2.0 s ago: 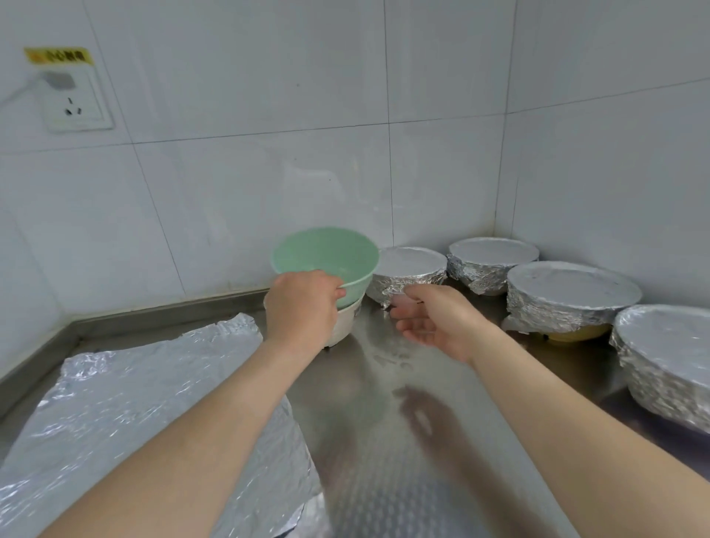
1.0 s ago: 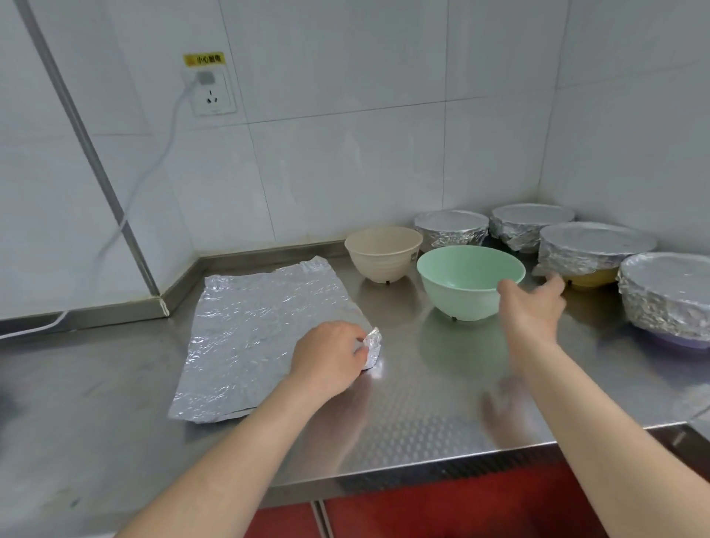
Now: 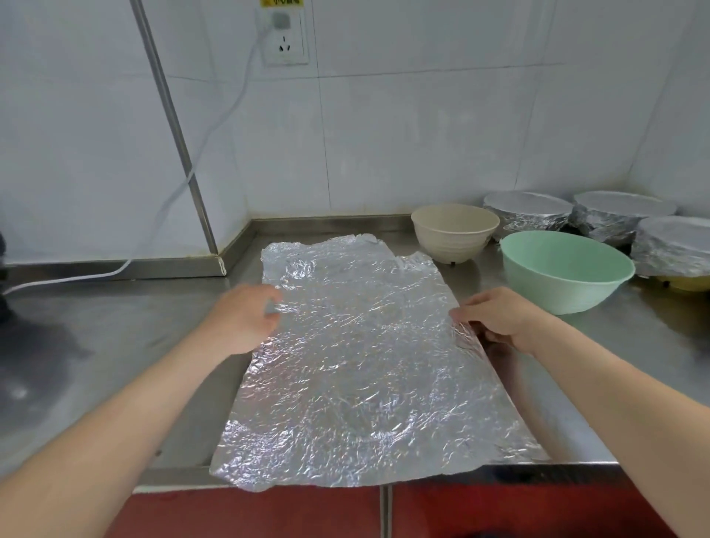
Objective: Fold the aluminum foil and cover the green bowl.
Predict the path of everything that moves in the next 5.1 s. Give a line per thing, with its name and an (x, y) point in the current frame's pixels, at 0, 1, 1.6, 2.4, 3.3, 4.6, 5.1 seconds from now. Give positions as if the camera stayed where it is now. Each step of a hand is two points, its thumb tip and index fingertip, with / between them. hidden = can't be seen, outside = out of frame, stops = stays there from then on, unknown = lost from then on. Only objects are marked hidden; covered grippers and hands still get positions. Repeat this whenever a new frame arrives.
aluminum foil sheet: (366, 361) (378, 385) (388, 381) (392, 411) (381, 396) (428, 391) (447, 390)
left hand: (278, 312)/(283, 299) (286, 309)/(288, 288) (286, 316)/(269, 284) (267, 330)/(284, 328) (293, 301)/(292, 279) (453, 271)/(448, 240) (489, 278)/(462, 260)
right hand: (448, 316)/(462, 321) (454, 325)/(469, 330) (471, 312)/(485, 307) (479, 320)/(471, 319) (452, 318)/(448, 307) (474, 300)/(479, 292) (516, 284)/(525, 283)

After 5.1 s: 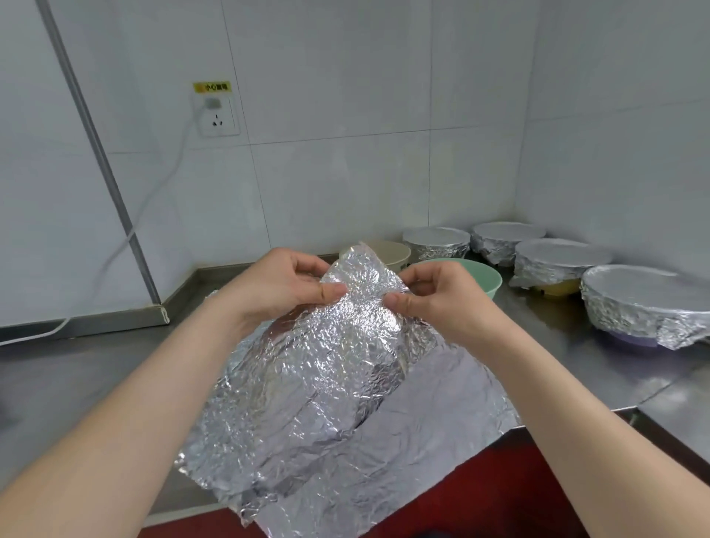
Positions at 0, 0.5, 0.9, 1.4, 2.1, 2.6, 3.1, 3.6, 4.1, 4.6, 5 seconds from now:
green plastic bowl: (468, 277) (468, 277) (468, 277) (468, 277) (468, 277) (468, 277) (468, 277) (468, 277) (468, 277) (460, 287) (469, 327)
aluminum foil sheet: (349, 394) (394, 416) (424, 434) (395, 462) (408, 486) (403, 486) (406, 446) (413, 419) (502, 364) (613, 234) (484, 244)
left hand: (352, 298)/(344, 287) (386, 332)/(378, 314) (356, 356)/(354, 336) (380, 374)/(366, 363) (333, 398)/(312, 398) (268, 418)/(306, 391) (393, 347)/(386, 365) (353, 385)/(328, 363) (370, 294)/(381, 296) (448, 302)/(447, 296) (423, 339)/(439, 341)
right hand: (380, 301)/(389, 300) (404, 275)/(420, 286) (448, 282)/(465, 290) (382, 354)/(389, 345) (443, 370)/(443, 367) (466, 373)/(466, 371) (462, 332)/(458, 317) (476, 338)/(474, 326) (568, 313)/(571, 319) (694, 255)/(691, 279) (552, 302)/(523, 260)

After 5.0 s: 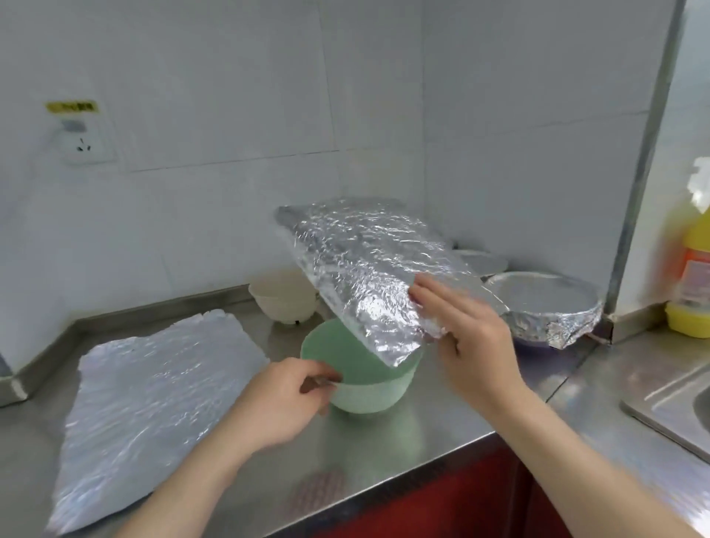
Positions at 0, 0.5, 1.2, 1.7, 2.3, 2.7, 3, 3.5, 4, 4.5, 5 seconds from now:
green plastic bowl: (362, 369) (358, 389) (351, 427) (351, 427) (351, 427) (351, 427) (351, 427) (351, 427) (351, 427) (355, 429) (360, 430)
aluminum foil sheet: (377, 272) (351, 355) (345, 345) (360, 358) (355, 358) (362, 357) (362, 356) (367, 357) (367, 355) (366, 351) (363, 345)
left hand: (327, 381)/(344, 380) (294, 363)/(297, 355) (303, 379)/(338, 352) (310, 392)/(337, 385) (335, 394)/(351, 373) (312, 388)/(333, 384) (326, 385)/(339, 381) (332, 387)/(348, 384) (343, 403)/(349, 385) (356, 379)/(359, 374) (368, 387)/(366, 387)
right hand: (447, 325)/(414, 286) (411, 400)/(372, 357) (433, 375)/(384, 358) (446, 381)/(414, 348) (375, 417)/(371, 336) (381, 380)/(383, 369) (385, 377)/(382, 369) (390, 386)/(380, 370) (400, 377)/(396, 385) (387, 393)/(388, 385) (381, 383)/(383, 385)

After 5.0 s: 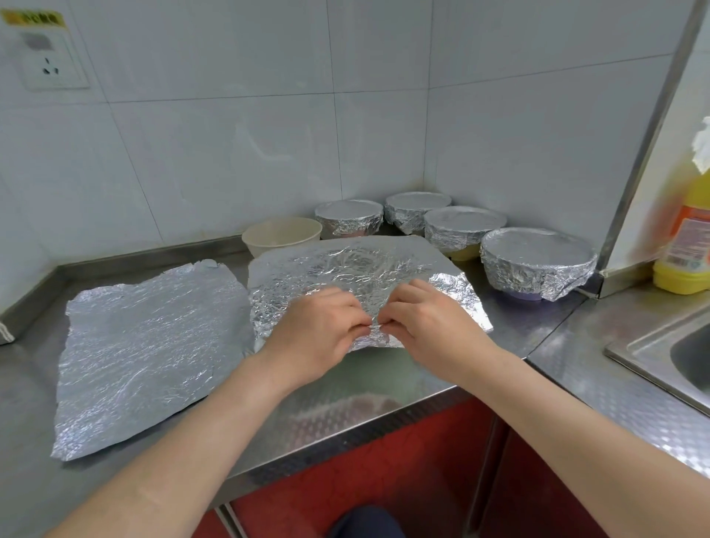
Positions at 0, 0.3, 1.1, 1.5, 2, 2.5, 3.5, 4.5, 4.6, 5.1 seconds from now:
aluminum foil sheet: (366, 288) (372, 299) (371, 322) (371, 320) (367, 316) (369, 313) (371, 310) stops
left hand: (370, 327)/(368, 329) (368, 330)/(369, 332) (366, 335)/(372, 332) (376, 350)/(375, 336) (373, 339)/(362, 342) (378, 338)/(373, 340) (377, 341)/(368, 339) (364, 337)/(361, 337) (377, 347)/(368, 341) (374, 339)/(369, 333)
right hand: (383, 324)/(384, 327) (398, 327)/(389, 327) (410, 338)/(407, 337) (388, 347)/(382, 339) (405, 335)/(394, 333) (382, 341)/(382, 333) (388, 345)/(387, 340) (391, 339)/(388, 339) (392, 338)/(390, 337) (393, 327)/(392, 328)

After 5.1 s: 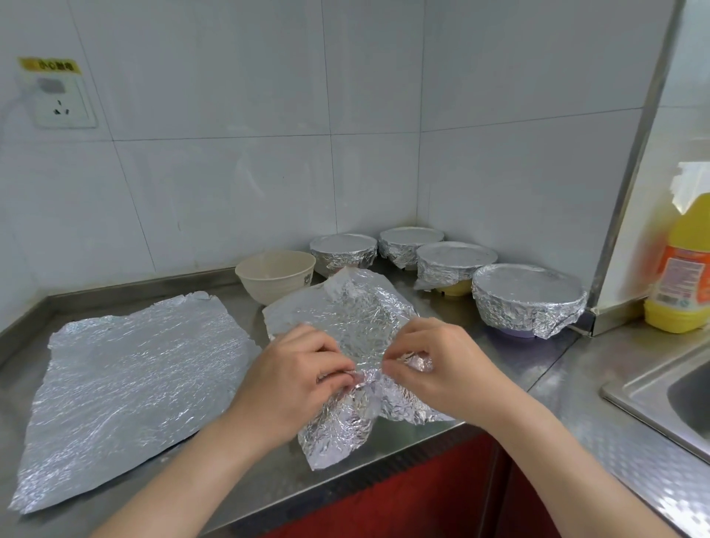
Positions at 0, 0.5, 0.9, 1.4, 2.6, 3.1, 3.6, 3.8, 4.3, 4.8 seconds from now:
aluminum foil sheet: (358, 344) (352, 339) (351, 343) (337, 352) (349, 352) (346, 345) (350, 349) (350, 346) (348, 344) (356, 356)
left hand: (362, 379)/(358, 371) (358, 376)/(359, 373) (370, 380)/(371, 377) (340, 396)/(356, 362) (369, 377)/(364, 377) (373, 375)/(370, 375) (369, 375)/(367, 373) (368, 376)/(362, 375) (351, 373)/(355, 372) (353, 352)/(358, 355)
right hand: (382, 365)/(382, 367) (375, 379)/(375, 376) (385, 371)/(382, 365) (386, 377)/(385, 374) (406, 358)/(396, 357) (387, 385)/(383, 375) (384, 366)/(379, 363) (373, 378)/(371, 373) (380, 375)/(379, 375) (381, 357)/(374, 351)

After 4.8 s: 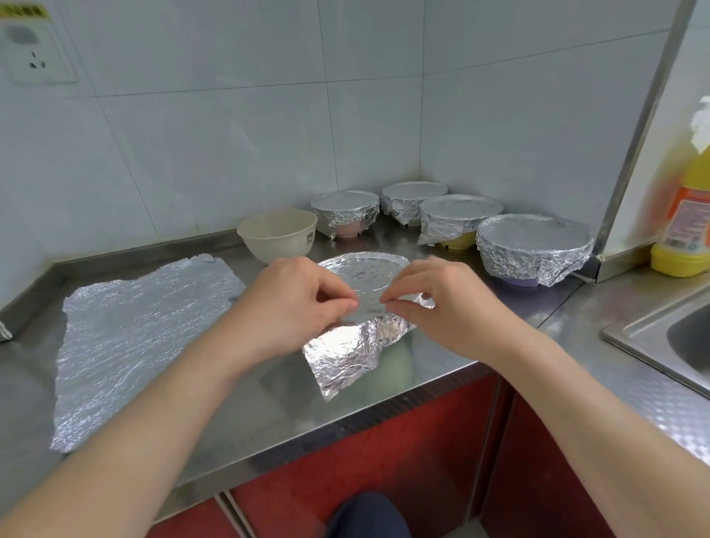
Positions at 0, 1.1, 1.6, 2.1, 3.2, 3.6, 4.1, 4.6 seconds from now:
aluminum foil sheet: (361, 305) (353, 302) (356, 301) (360, 306) (370, 305) (369, 307) (368, 292) (370, 283)
left hand: (358, 301)/(363, 304) (351, 324)/(354, 314) (349, 322)/(348, 318) (340, 319)/(347, 323) (377, 329)/(374, 322) (357, 330)/(355, 320) (371, 307)/(365, 301) (365, 294)/(362, 295)
right hand: (385, 306)/(378, 300) (390, 312)/(385, 309) (375, 323)/(375, 318) (388, 312)/(385, 306) (385, 326)/(387, 324) (366, 332)/(371, 323) (383, 311)/(388, 304) (373, 311)/(376, 302)

